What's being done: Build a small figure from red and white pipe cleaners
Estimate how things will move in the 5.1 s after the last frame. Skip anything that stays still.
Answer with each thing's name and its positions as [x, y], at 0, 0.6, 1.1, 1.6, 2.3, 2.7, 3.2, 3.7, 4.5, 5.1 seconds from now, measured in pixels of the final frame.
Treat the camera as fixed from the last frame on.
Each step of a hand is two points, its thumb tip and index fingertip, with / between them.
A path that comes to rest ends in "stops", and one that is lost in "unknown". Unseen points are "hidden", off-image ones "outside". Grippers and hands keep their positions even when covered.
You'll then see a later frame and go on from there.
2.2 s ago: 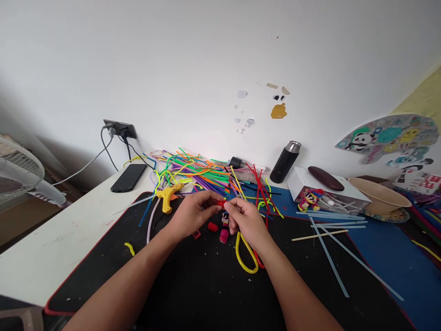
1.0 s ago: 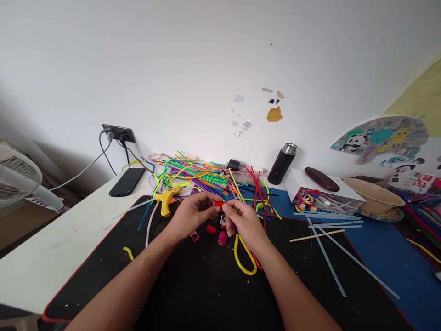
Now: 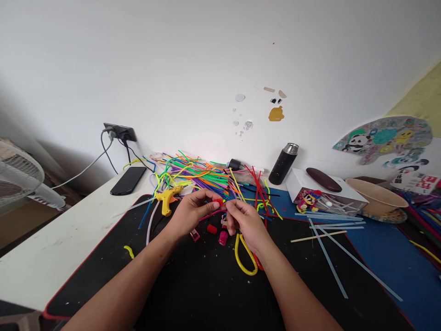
left hand: [223, 205]/[221, 202] [224, 205]/[220, 201] [224, 204]/[219, 202] [226, 205]/[223, 206] [220, 199]/[218, 197] [225, 203]/[221, 202] [225, 206]/[220, 202] [228, 213]/[224, 201] [225, 205]/[224, 203] [226, 204]/[224, 204]

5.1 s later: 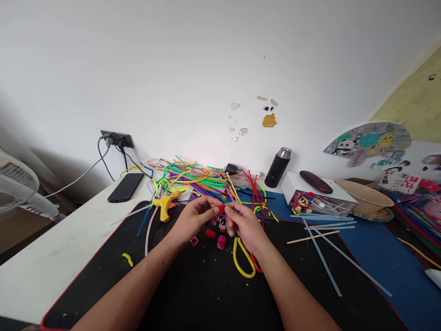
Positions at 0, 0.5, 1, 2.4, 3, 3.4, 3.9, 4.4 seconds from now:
small red pipe cleaner coil: [222, 209] [219, 209] [203, 208] [206, 215] stops
left hand: [223, 208]/[221, 208] [220, 208]/[217, 206] [207, 211]/[209, 212] [166, 175]/[167, 176] [135, 176]/[138, 175] [153, 175]/[154, 175] [166, 176]/[167, 178] [172, 176]/[173, 180]
right hand: [224, 206]/[223, 212] [222, 206]/[221, 213] [226, 204]/[224, 210] [259, 188]/[256, 192] [235, 191]/[234, 197] [239, 197]/[239, 203] [243, 197]/[242, 201] [239, 201]/[239, 203]

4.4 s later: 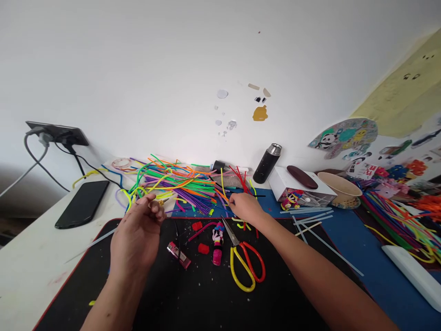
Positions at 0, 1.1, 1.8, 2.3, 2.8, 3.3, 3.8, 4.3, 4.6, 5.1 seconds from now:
white pipe cleaner: hidden [241, 192] [224, 200] [217, 200] [185, 194] [180, 191] [185, 195] [191, 195] [201, 195] [191, 189]
scissors with yellow and red handles: [240, 254] [240, 254] [240, 254] [240, 254] [240, 254] [240, 254] [241, 253] [246, 254] [264, 261] [250, 230]
long yellow pipe cleaner: [223, 187] [242, 180] [228, 188] [220, 192] [235, 190] stops
blue pipe cleaner: hidden [231, 206] [218, 255] [216, 255] [222, 248] stops
left hand: [150, 195]/[152, 198] [200, 216]/[202, 227] [223, 230]/[222, 225] [218, 227]/[217, 232] [196, 207]/[192, 215] [193, 207]/[188, 213] [195, 207]/[192, 215] [201, 211]/[196, 216] [204, 214]/[201, 213] [192, 206]/[190, 213]
right hand: [230, 204]/[230, 205] [240, 184]/[242, 190] [221, 201]/[226, 208] [213, 209]/[220, 215] [238, 196]/[238, 204] [235, 221]/[234, 226] [242, 266]/[240, 254] [250, 268]/[247, 260] [258, 263]/[259, 262] [249, 230]/[240, 225]

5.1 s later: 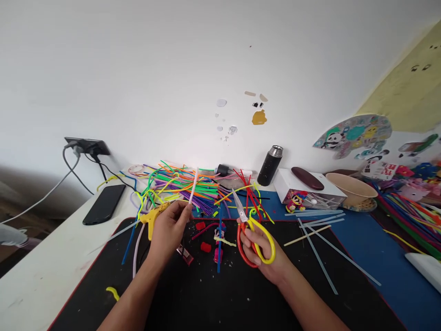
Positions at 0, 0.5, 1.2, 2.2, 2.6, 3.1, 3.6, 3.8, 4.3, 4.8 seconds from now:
white pipe cleaner: [193, 189] [201, 188] [203, 194] [205, 197] [205, 196] [203, 211] [199, 211] stops
scissors with yellow and red handles: [250, 230] [242, 221] [241, 233] [243, 231] [244, 231] [237, 239] [231, 248] [229, 251] [223, 257] [226, 255]
left hand: [193, 205]/[193, 212] [184, 204]/[184, 206] [185, 207]/[186, 208] [187, 208]/[188, 209] [187, 208]/[186, 207] [210, 218]/[209, 204] [200, 212]/[201, 214] [199, 210]/[199, 217] stops
right hand: [246, 228]/[239, 225] [244, 215]/[229, 217] [233, 224]/[224, 228] [231, 224]/[228, 228] [230, 224]/[231, 231] [225, 230]/[224, 244] [216, 244]/[215, 250] [217, 245]/[212, 251] [223, 274]/[207, 252] [212, 252]/[210, 255]

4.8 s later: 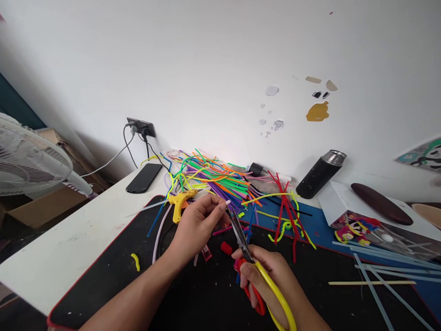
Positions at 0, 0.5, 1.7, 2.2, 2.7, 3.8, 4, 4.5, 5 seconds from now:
white pipe cleaner: [227, 203] [231, 206] [231, 208] [231, 208] [232, 206] [223, 216] [224, 217] [236, 213] [237, 253]
scissors with yellow and red handles: [254, 268] [260, 267] [259, 266] [259, 266] [263, 264] [250, 277] [260, 278] [276, 262] [261, 269]
left hand: [229, 203]/[226, 210] [233, 208]/[229, 213] [233, 209]/[230, 214] [233, 209]/[231, 214] [232, 209]/[228, 211] [239, 209]/[237, 213] [237, 221]/[232, 224] [228, 216]/[228, 232] [242, 214]/[245, 224]
right hand: [238, 258]/[232, 260] [238, 253]/[238, 263] [235, 256]/[239, 265] [235, 255]/[240, 265] [241, 248]/[244, 264] [236, 274]/[241, 281] [240, 269]/[244, 279] [256, 243]/[256, 261] [242, 257]/[242, 261]

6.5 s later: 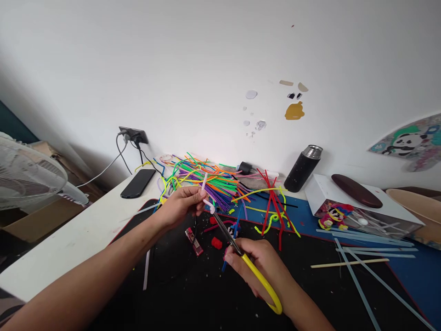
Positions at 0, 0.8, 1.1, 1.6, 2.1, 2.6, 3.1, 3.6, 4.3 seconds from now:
white pipe cleaner: [205, 191] [217, 203] [243, 196] [220, 197] [200, 214] [236, 211] [211, 214] stops
left hand: [208, 191]/[202, 203] [214, 215]/[205, 230] [232, 201]/[222, 210] [225, 207]/[216, 214] [206, 217]/[207, 227] [225, 207]/[221, 217] [227, 215]/[218, 223] [213, 214]/[206, 225] [203, 203]/[213, 214]

